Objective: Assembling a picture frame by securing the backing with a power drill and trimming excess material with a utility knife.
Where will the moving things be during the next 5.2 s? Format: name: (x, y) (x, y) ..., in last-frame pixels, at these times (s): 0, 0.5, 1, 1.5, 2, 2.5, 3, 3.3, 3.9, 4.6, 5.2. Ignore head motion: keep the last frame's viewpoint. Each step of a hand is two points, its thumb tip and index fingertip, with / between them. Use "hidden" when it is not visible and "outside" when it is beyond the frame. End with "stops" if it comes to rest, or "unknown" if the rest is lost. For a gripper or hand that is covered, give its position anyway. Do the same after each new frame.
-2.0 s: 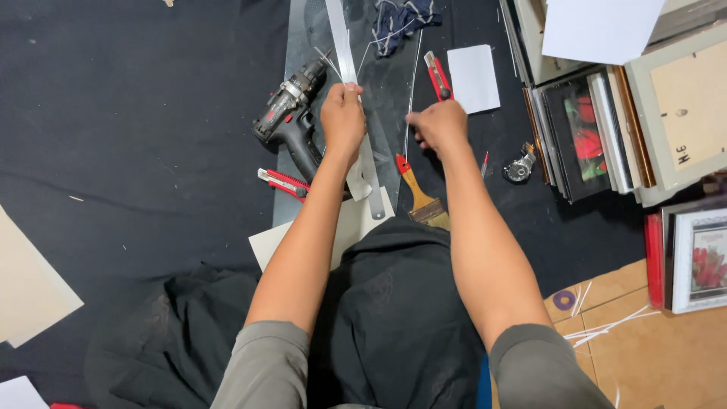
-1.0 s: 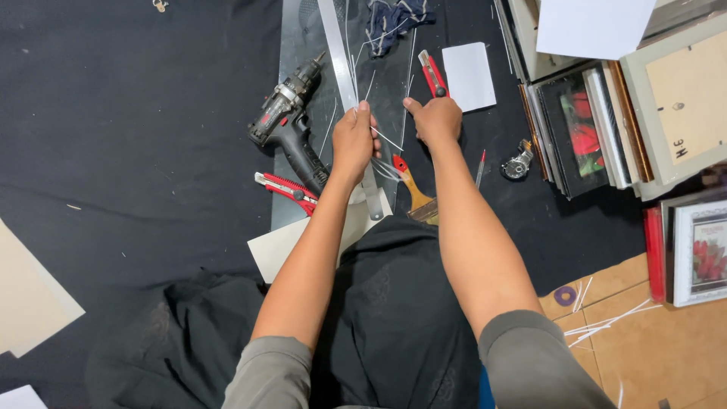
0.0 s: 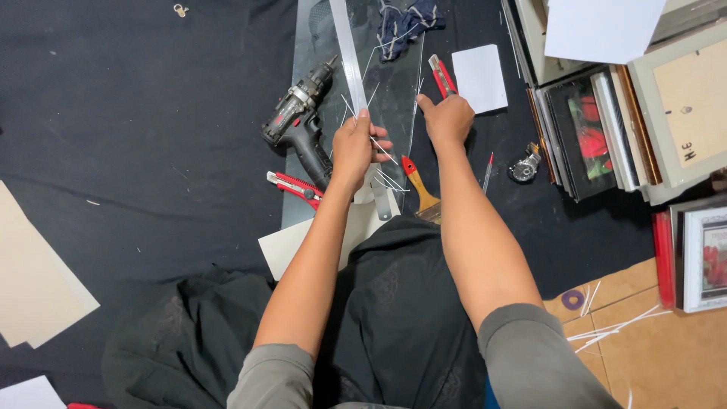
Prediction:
bunch of thin white trimmings: (370, 141) (369, 145) (369, 79) (373, 51) (359, 69) (297, 86) (272, 102) (321, 101) (338, 117) (333, 94) hidden
left hand: (361, 112)/(373, 133) (361, 118)/(377, 127) (369, 80)/(381, 88) (386, 68)/(367, 61) (373, 64)/(377, 67) (309, 82)/(317, 82) (281, 102)/(294, 102) (314, 105)/(337, 128) (325, 93)/(339, 124) (313, 68)/(368, 46) (357, 97)/(384, 93)
right hand: (422, 99)/(438, 112) (439, 109)/(440, 109) (401, 96)/(393, 94) (425, 116)/(426, 122) (414, 96)/(412, 99) (373, 121)/(373, 121) (343, 140)/(350, 124) (332, 121)/(329, 118) (353, 121)/(344, 112) (343, 103)/(347, 62) (345, 93)/(334, 62)

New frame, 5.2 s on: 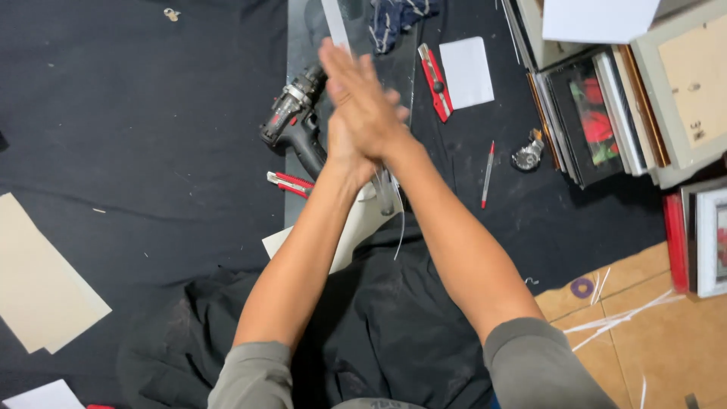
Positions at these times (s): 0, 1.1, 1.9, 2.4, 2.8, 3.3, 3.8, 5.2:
bunch of thin white trimmings: hidden hidden (288, 151) (399, 160) (471, 198) (552, 240) (623, 277) (623, 277)
bunch of long white paper strips: (616, 319) (616, 319) (616, 319) (616, 319) (616, 319) (616, 319) (612, 312) (606, 271)
left hand: (347, 86)/(376, 80) (296, 88)/(337, 68) (216, 113)/(277, 113) (352, 128)/(397, 105) (591, 248)/(604, 232) (598, 260)/(570, 258) (560, 233)/(544, 237) (600, 260)/(586, 267)
right hand: (332, 85)/(320, 51) (310, 98)/(302, 52) (335, 133)/(336, 130) (389, 211)/(385, 161) (581, 332)/(582, 260) (596, 315)/(604, 303) (605, 295)/(622, 315) (593, 293)/(606, 293)

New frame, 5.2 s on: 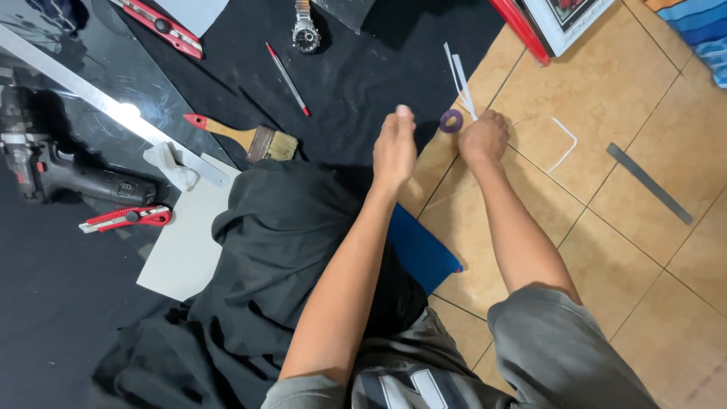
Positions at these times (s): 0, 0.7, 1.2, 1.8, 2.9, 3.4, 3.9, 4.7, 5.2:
bunch of thin white trimmings: (385, 122) (385, 122) (385, 122) (385, 122) (385, 122) (385, 122) (385, 122) (385, 122) (369, 123)
bunch of long white paper strips: (467, 100) (400, 167) (397, 172) (398, 160) (365, 122) (372, 127) (340, 92) (384, 154) (364, 128)
left hand: (403, 109)/(414, 120) (358, 92)/(388, 131) (361, 91)/(380, 130) (394, 98)/(410, 130) (346, 92)/(383, 98) (331, 102)/(354, 88) (349, 102)/(379, 91) (355, 119)/(335, 113) (354, 144)/(347, 141)
right hand: (474, 128)/(485, 120) (447, 165)/(445, 129) (461, 174)/(468, 164) (399, 140)/(403, 124) (365, 119)/(357, 88) (368, 138)/(358, 108) (371, 101)/(363, 65) (396, 156)/(395, 147) (369, 135)/(363, 118)

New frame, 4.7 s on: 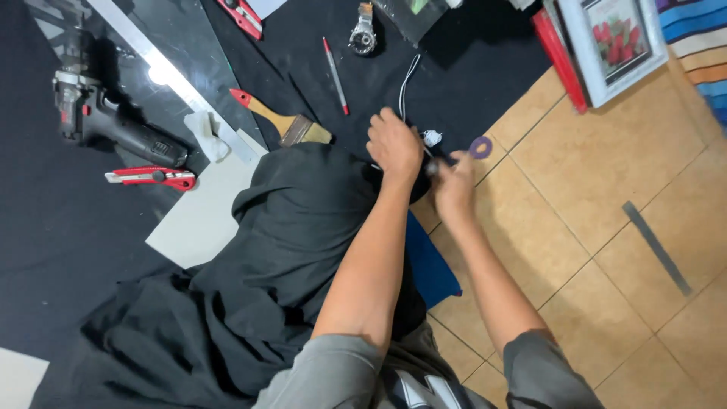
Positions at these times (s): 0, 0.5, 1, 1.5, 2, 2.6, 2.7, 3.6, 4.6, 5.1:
bunch of thin white trimmings: (432, 137) (424, 133) (402, 142) (434, 99) stops
bunch of long white paper strips: (429, 166) (415, 138) (394, 128) (447, 95) stops
left hand: (408, 128)/(391, 118) (400, 151)/(394, 147) (412, 151)/(400, 145) (418, 116)/(393, 99) (407, 112)/(391, 104) (409, 103)/(386, 98) (409, 103)/(386, 98) (419, 111)/(401, 100) outside (23, 227)/(16, 218)
right hand: (439, 170)/(439, 162) (417, 146)/(416, 129) (400, 144)/(401, 131) (427, 119)/(445, 91) (410, 131)/(415, 130) outside outside outside (106, 162)/(122, 157) (82, 162)/(123, 168)

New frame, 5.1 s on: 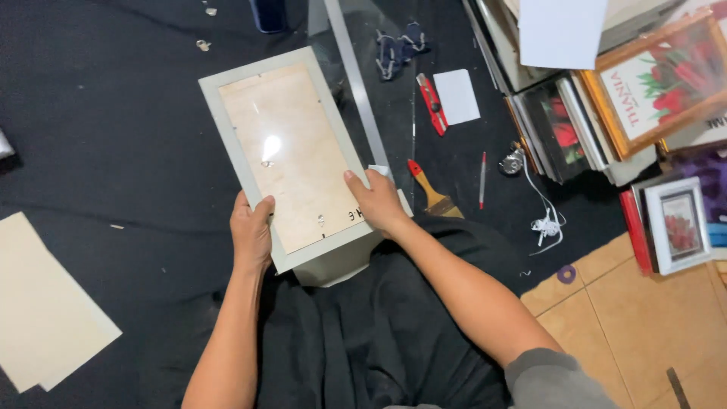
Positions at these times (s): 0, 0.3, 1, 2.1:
gray picture frame with wooden backing: (290, 157) (294, 149) (300, 140) (277, 159)

